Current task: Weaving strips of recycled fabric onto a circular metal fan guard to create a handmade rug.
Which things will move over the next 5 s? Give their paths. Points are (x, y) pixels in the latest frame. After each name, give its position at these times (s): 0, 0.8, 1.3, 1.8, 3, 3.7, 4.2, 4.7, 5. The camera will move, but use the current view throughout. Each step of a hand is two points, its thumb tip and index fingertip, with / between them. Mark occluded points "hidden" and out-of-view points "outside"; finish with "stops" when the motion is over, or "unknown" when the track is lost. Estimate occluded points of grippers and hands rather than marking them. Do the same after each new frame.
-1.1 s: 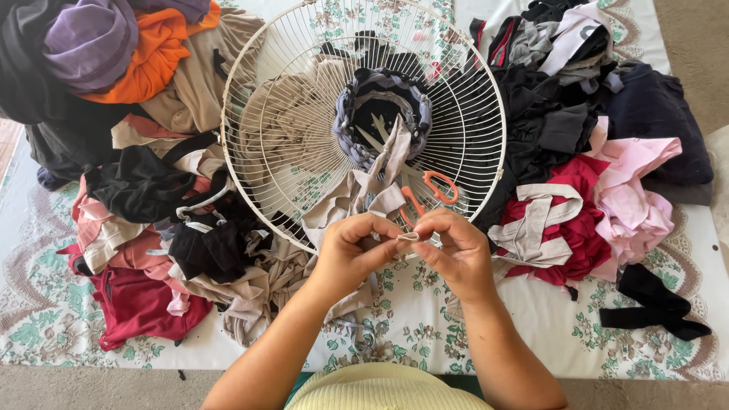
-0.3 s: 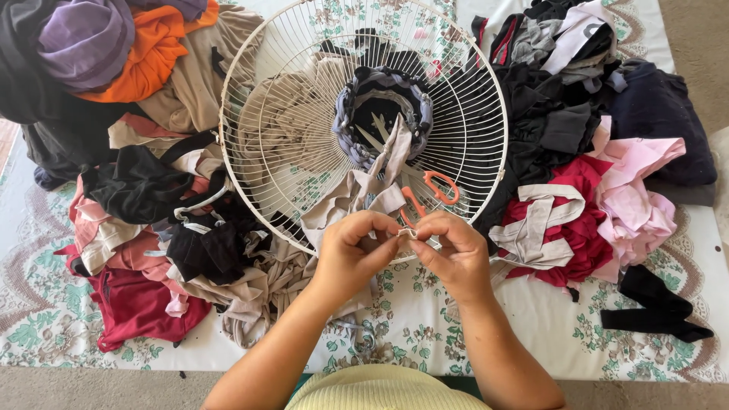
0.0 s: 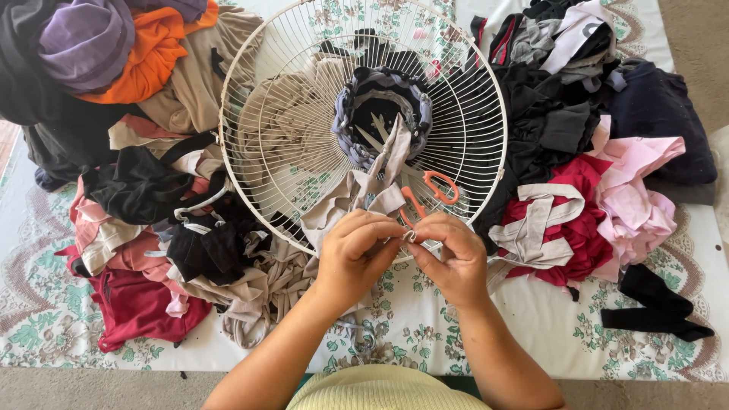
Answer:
orange-handled scissors: (404, 170) (404, 170) (402, 169) (430, 181) (398, 228) (399, 229) (400, 232) (393, 158) (393, 158)
beige fabric strip: (408, 237) (402, 234) (376, 218) (369, 212) (367, 213) (366, 216) (366, 218) (363, 207) (368, 212)
left hand: (399, 233)/(406, 230) (401, 243)/(401, 238) (374, 223)/(375, 219) (367, 217)/(366, 209) (363, 215)/(361, 208) (360, 217)/(357, 216) (360, 217)/(356, 218) (363, 218)/(357, 209) (369, 218)/(364, 209)
right hand: (403, 243)/(408, 236) (405, 243)/(406, 230) (415, 206)/(424, 193) (454, 213)/(456, 198) (408, 280)/(412, 220) (403, 274)/(408, 225) (409, 275)/(408, 231) (390, 203)/(389, 201) (365, 222)/(370, 210)

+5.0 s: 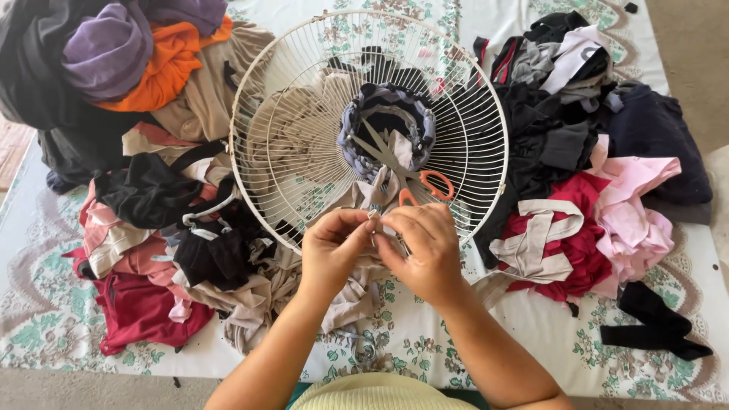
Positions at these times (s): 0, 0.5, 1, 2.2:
beige fabric strip: (375, 222) (384, 220) (391, 231) (416, 253)
left hand: (376, 228)/(370, 219) (383, 232)/(380, 224) (386, 236)/(385, 233) (406, 256)/(407, 248)
right hand: (372, 232)/(378, 220) (391, 226)/(388, 223) (394, 229)/(394, 229) (428, 251)/(420, 255)

